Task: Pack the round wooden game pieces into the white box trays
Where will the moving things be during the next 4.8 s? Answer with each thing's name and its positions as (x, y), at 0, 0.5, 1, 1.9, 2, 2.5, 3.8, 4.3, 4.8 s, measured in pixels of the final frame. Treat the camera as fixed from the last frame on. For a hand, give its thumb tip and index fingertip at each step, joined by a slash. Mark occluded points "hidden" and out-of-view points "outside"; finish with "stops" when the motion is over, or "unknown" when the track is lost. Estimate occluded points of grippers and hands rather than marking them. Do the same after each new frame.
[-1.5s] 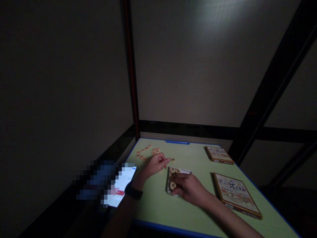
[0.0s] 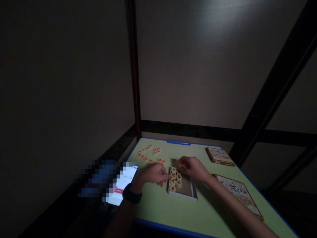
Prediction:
round wooden piece, black character: (173, 161) (173, 161) (173, 161) (173, 161) (173, 161) (178, 160) (179, 160) (182, 159) (185, 158)
round wooden piece, black character: (139, 154) (149, 153) (160, 151) (173, 189) stops
left hand: (169, 177)/(163, 184) (139, 153)/(141, 155) (157, 155)/(158, 154) (168, 185)/(170, 191) (168, 185)/(170, 191) (168, 184)/(169, 190) (144, 146)/(145, 147) (184, 184)/(184, 186) (180, 188)/(181, 190)
right hand: (180, 166)/(178, 166) (176, 160)/(172, 162) (174, 162)/(170, 156) (172, 192)/(170, 187) (172, 192)/(170, 184) (178, 163)/(175, 161) (179, 162)/(176, 162) (181, 161)/(179, 160) (183, 161)/(181, 160)

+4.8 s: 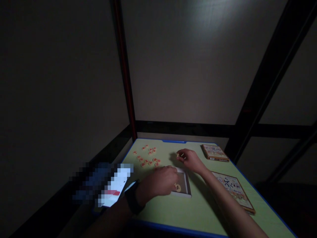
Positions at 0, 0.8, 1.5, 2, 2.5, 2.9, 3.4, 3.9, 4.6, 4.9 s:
round wooden piece, black character: (178, 156) (175, 183) (173, 188) stops
left hand: (174, 186)/(175, 188) (166, 197)/(165, 196) (166, 201)/(165, 199) (156, 185)/(157, 178) (155, 165)/(156, 161) (154, 165)/(156, 162) (163, 170)/(162, 170) (165, 173)/(164, 173) (150, 164)/(150, 164) (152, 167)/(152, 164)
right hand: (178, 159)/(176, 158) (176, 187)/(175, 187) (173, 194)/(174, 189) (167, 157)/(162, 155) (148, 146)/(146, 146) (142, 147)/(143, 148) (134, 156)/(134, 154) (149, 150)/(150, 152) (158, 164)/(156, 162) (158, 163)/(157, 161)

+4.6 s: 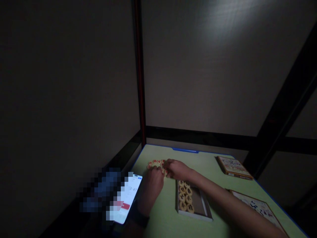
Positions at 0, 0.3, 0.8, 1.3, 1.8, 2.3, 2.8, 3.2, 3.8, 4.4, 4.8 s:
round wooden piece, red character: (163, 174) (163, 174) (171, 174) (191, 178) (191, 178) (197, 186) (194, 185) stops
round wooden piece, red character: (168, 174) (169, 172) (194, 181) (201, 179) (200, 178) (199, 184) (196, 185) (194, 185) hidden hidden hidden
left hand: (160, 174)/(160, 174) (163, 178)/(163, 174) (170, 176)/(173, 175) (189, 181)/(194, 178) (193, 183)/(192, 174) (195, 186)/(193, 173) (182, 172)/(182, 176) (195, 191)/(187, 184) (187, 182)/(187, 182) (178, 175)/(181, 181) (171, 167)/(173, 172)
right hand: (169, 175)/(166, 172) (170, 173)/(167, 172) (196, 183)/(195, 185) (203, 184)/(196, 180) (200, 181)/(196, 179) (198, 189)/(194, 185) (195, 188)/(191, 187) (200, 190)/(195, 188) (194, 189)/(190, 187) (195, 210)/(195, 208) (195, 198)/(193, 197)

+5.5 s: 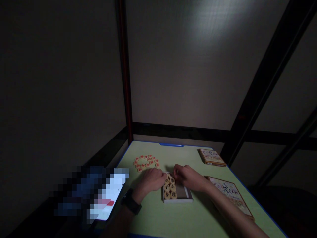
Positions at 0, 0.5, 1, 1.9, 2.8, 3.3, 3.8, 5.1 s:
round wooden piece, red character: hidden hidden hidden (138, 168) (131, 147) (135, 145) (159, 155) (176, 176)
round wooden piece, red character: hidden hidden hidden hidden hidden hidden (162, 154) (178, 175)
left hand: (165, 173)/(162, 180) (165, 173)/(161, 180) (150, 162)/(150, 162) (135, 166)/(139, 167) (130, 147)/(132, 144) (136, 146)/(135, 141) (158, 152)/(161, 151) (175, 177)/(175, 175)
right hand: (181, 179)/(176, 178) (184, 175)/(179, 175) (163, 158)/(159, 161) (152, 160)/(150, 161) (138, 160)/(135, 159) (141, 167)/(137, 162) (163, 156)/(159, 154) (182, 176)/(180, 177)

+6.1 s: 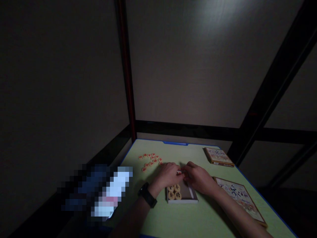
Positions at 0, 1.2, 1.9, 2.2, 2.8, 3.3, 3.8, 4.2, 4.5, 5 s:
left hand: (183, 174)/(180, 176) (159, 157)/(159, 155) (152, 162)/(148, 156) (151, 162)/(153, 162) (147, 157)/(149, 156) (142, 155)/(144, 153) (147, 174)/(145, 168) (144, 176)/(145, 171) stops
right hand: (187, 177)/(183, 175) (163, 152)/(158, 152) (153, 157)/(150, 158) (162, 157)/(157, 160) (169, 166)/(162, 161) (169, 164)/(162, 162) (165, 159)/(161, 159) (161, 157)/(156, 157) (162, 159)/(157, 158) (153, 161)/(150, 161)

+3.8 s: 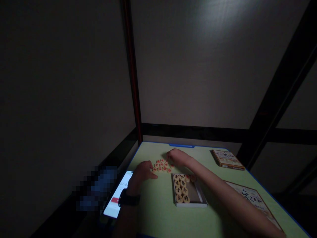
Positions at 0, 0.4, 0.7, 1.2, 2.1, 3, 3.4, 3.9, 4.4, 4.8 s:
round wooden piece, red character: (158, 162) (158, 162) (158, 162) (158, 162) (175, 156) (187, 179) (188, 182) hidden hidden hidden
round wooden piece, red character: (153, 170) (153, 173) (153, 174) (154, 174) (171, 159) (181, 163) (182, 164) (188, 175) (189, 182) (188, 184)
left hand: (154, 177)/(152, 170) (151, 179)/(152, 174) (149, 180)/(152, 174) (151, 179)/(153, 173) (173, 155)/(173, 158) (182, 161)/(181, 161) (183, 163)/(182, 162) (189, 174)/(186, 169) (169, 150)/(165, 152) (155, 156)/(156, 158)
right hand: (172, 162)/(168, 162) (167, 160)/(162, 160) (168, 161)/(163, 161) (160, 164)/(157, 164) (177, 160)/(173, 156) (192, 187)/(188, 184) (191, 184)/(187, 183) (190, 178)/(187, 175) (191, 185)/(187, 184) (192, 187)/(186, 185)

